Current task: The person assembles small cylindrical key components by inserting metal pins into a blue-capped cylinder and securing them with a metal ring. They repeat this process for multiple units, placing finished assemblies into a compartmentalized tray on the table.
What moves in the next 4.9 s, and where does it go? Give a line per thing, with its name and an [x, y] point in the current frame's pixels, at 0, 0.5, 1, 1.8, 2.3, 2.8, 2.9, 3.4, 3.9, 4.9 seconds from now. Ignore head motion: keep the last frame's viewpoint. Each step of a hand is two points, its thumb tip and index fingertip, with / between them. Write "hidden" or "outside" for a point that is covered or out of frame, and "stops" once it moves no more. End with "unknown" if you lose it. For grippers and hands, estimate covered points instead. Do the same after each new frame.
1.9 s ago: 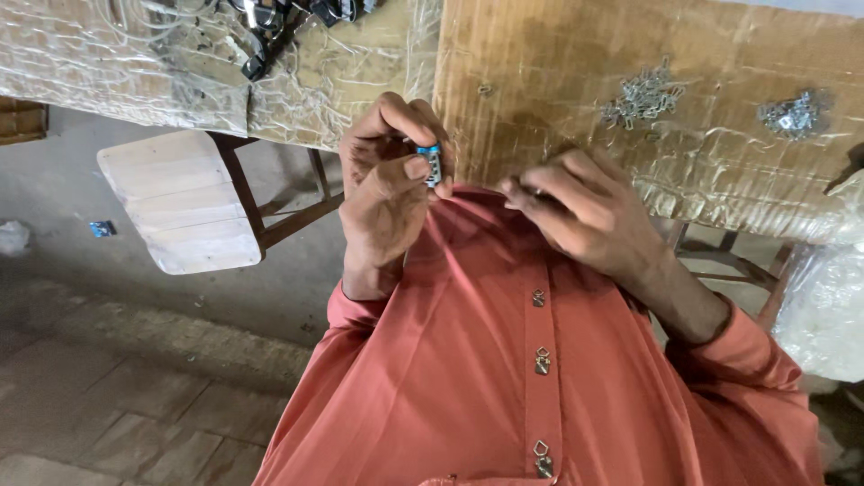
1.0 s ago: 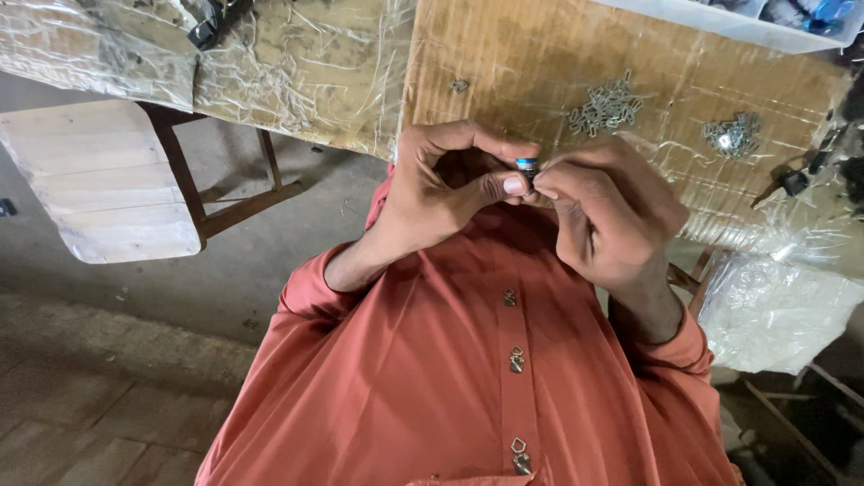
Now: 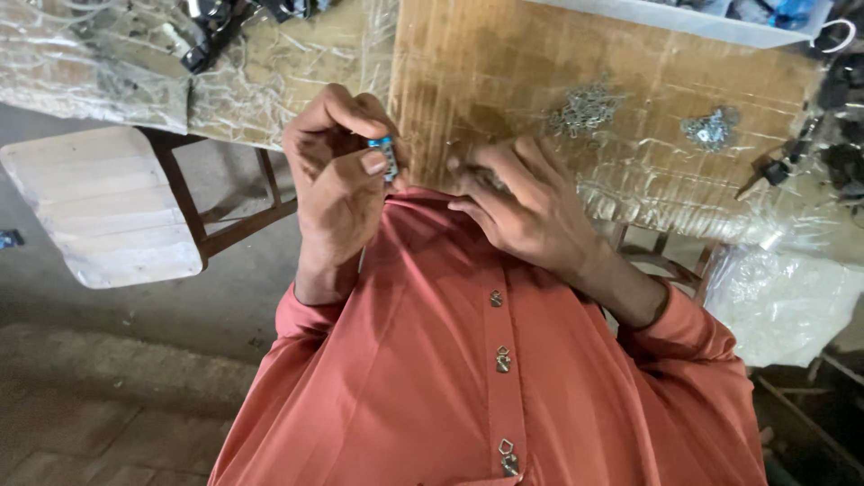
blue-capped lock cylinder: [383, 157] [526, 179] [578, 222] [615, 239] [589, 256] [591, 222] [596, 225] [600, 219] [617, 222] [598, 197]
left hand: [378, 152]/[376, 138] [521, 187]/[527, 165] [566, 234]/[587, 209] [601, 242]/[625, 221] [582, 277]/[595, 253] [583, 223]/[584, 210] [590, 225]/[595, 210] [595, 221]/[597, 207] [607, 231]/[629, 205] [590, 202]/[599, 191]
right hand: [455, 204]/[459, 170] [558, 197]/[564, 194] [592, 229]/[602, 232] [635, 229]/[642, 238] [602, 235]/[638, 197] [608, 235]/[627, 224] [618, 227]/[638, 223] [621, 231]/[632, 218] [627, 223]/[638, 227] outside

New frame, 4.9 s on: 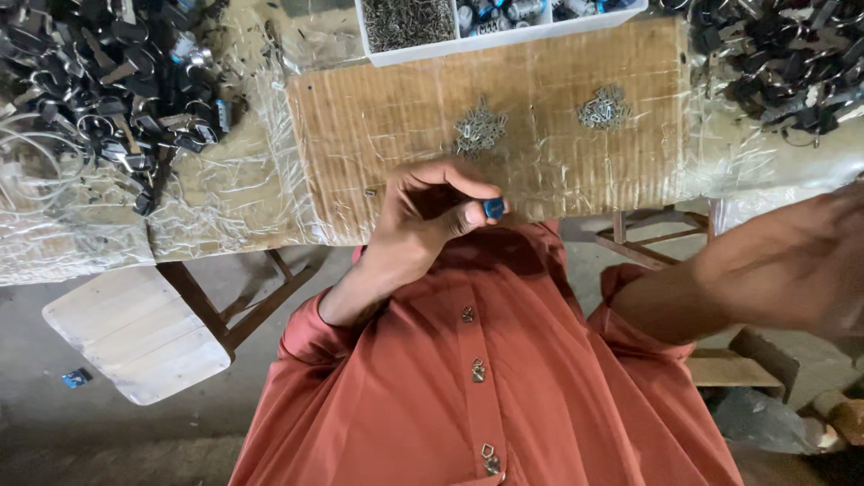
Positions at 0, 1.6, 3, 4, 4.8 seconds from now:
blue-capped lock cylinder: hidden outside [386, 181] [401, 161] [409, 175]
left hand: [489, 213]/[492, 202] [447, 218]/[462, 192] [370, 178]/[379, 157] [389, 167]/[382, 125] [398, 178]/[390, 156]
right hand: [804, 200]/[808, 188] [488, 9]/[492, 8] outside [412, 134]/[417, 69] [409, 130]/[422, 62]

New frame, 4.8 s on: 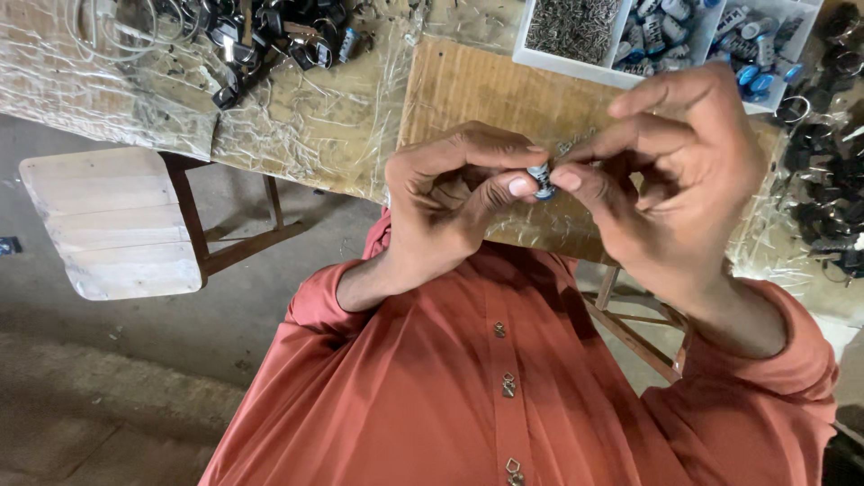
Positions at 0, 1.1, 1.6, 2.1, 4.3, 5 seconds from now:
blue-capped lock cylinder: [541, 181] [533, 170] [463, 154] [511, 152] [516, 165] [525, 172]
left hand: [527, 179]/[535, 156] [518, 167]/[522, 144] [453, 155]/[454, 136] [498, 150]/[504, 127] [503, 167]/[507, 145] [511, 172]/[514, 146]
right hand: [571, 142]/[620, 87] [593, 90]/[591, 88] outside outside [617, 37]/[627, 32] [548, 164]/[581, 152]

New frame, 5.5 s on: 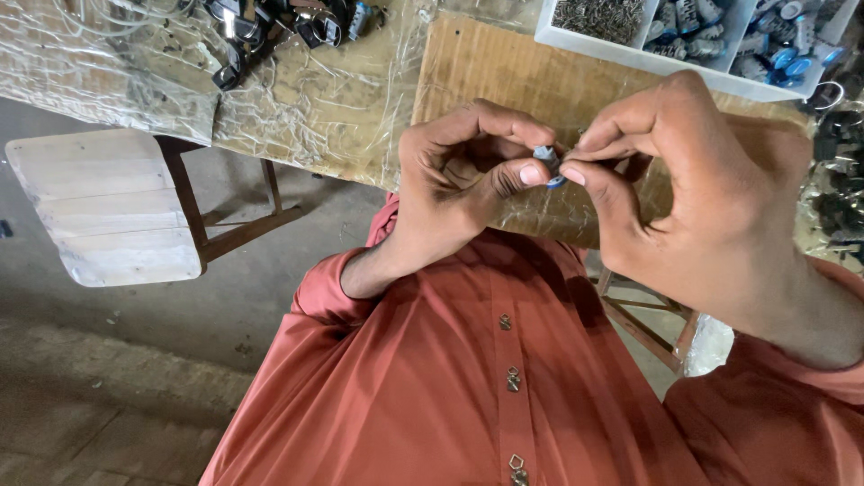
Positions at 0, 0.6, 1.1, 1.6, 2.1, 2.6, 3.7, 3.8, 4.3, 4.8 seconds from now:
blue-capped lock cylinder: [549, 165] [544, 185] [538, 171] [528, 158] [514, 154] [507, 154] [524, 192] [523, 187] [519, 193] [528, 185]
pair of black-headed keys on a ring: hidden hidden hidden hidden hidden hidden hidden outside [808, 257] [787, 222]
left hand: [538, 169]/[536, 141] [532, 185]/[534, 158] [527, 175]/[524, 152] [516, 160]/[515, 137] [503, 153]/[500, 129] [493, 165]/[491, 148] [526, 194]/[520, 177] [526, 189]/[518, 175] [523, 192]/[514, 174] [530, 179]/[527, 163]
right hand: [571, 155]/[606, 136] [561, 177]/[583, 114] [567, 160]/[598, 103] [571, 149]/[612, 94] [672, 42]/[693, 37] outside unknown

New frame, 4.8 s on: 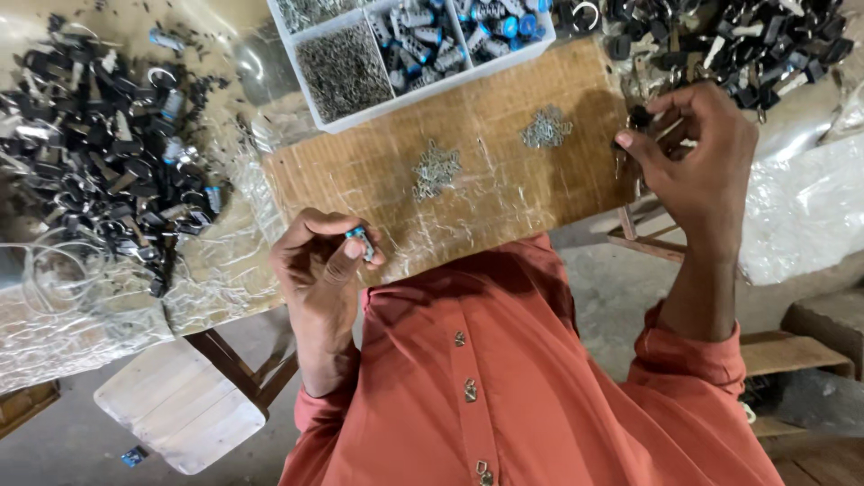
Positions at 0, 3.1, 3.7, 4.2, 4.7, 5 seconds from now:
blue-capped lock cylinder: [362, 243] [346, 256] [373, 287] [465, 268] [453, 304] [400, 278]
pair of black-headed keys on a ring: [637, 120] [627, 140] stops
left hand: [357, 239]/[352, 227] [343, 260]/[332, 253] [371, 285]/[365, 277] [453, 266]/[457, 248] [450, 292]/[455, 282] [401, 267]/[394, 267]
right hand: [629, 135]/[658, 121] [684, 107]/[686, 104] [478, 257]/[475, 213] [484, 263]/[483, 262] [450, 285]/[458, 264] [464, 256]/[447, 227]

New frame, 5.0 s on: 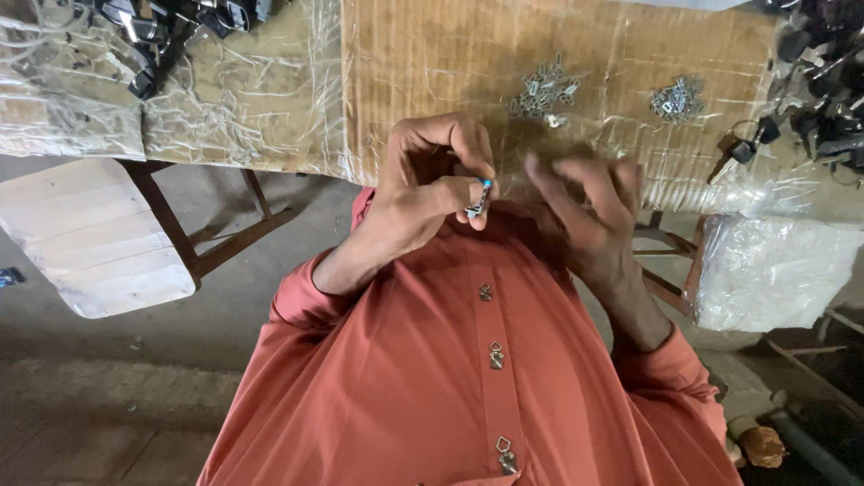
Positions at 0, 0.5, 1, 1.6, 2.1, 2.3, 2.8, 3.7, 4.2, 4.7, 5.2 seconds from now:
blue-capped lock cylinder: [481, 197] [533, 197] [566, 225] [520, 227] [530, 214] [539, 211] [525, 203] [560, 223] [559, 220] [539, 235] [557, 211]
left hand: [488, 185]/[479, 182] [522, 192]/[536, 175] [555, 235]/[569, 221] [526, 228]/[517, 218] [532, 207]/[533, 193] [538, 208]/[543, 193] [517, 197]/[521, 185] [548, 221]/[565, 200] [548, 221]/[566, 201] [538, 237]/[534, 227] [550, 209]/[560, 189]
right hand: [524, 203]/[536, 163] [562, 181]/[563, 188] [578, 229]/[586, 229] [681, 178]/[706, 147] [617, 202]/[636, 206] [689, 187]/[694, 198] [550, 196]/[553, 181] [587, 214]/[591, 217] [586, 216]/[582, 219] [604, 192]/[665, 147] [607, 215]/[616, 209]

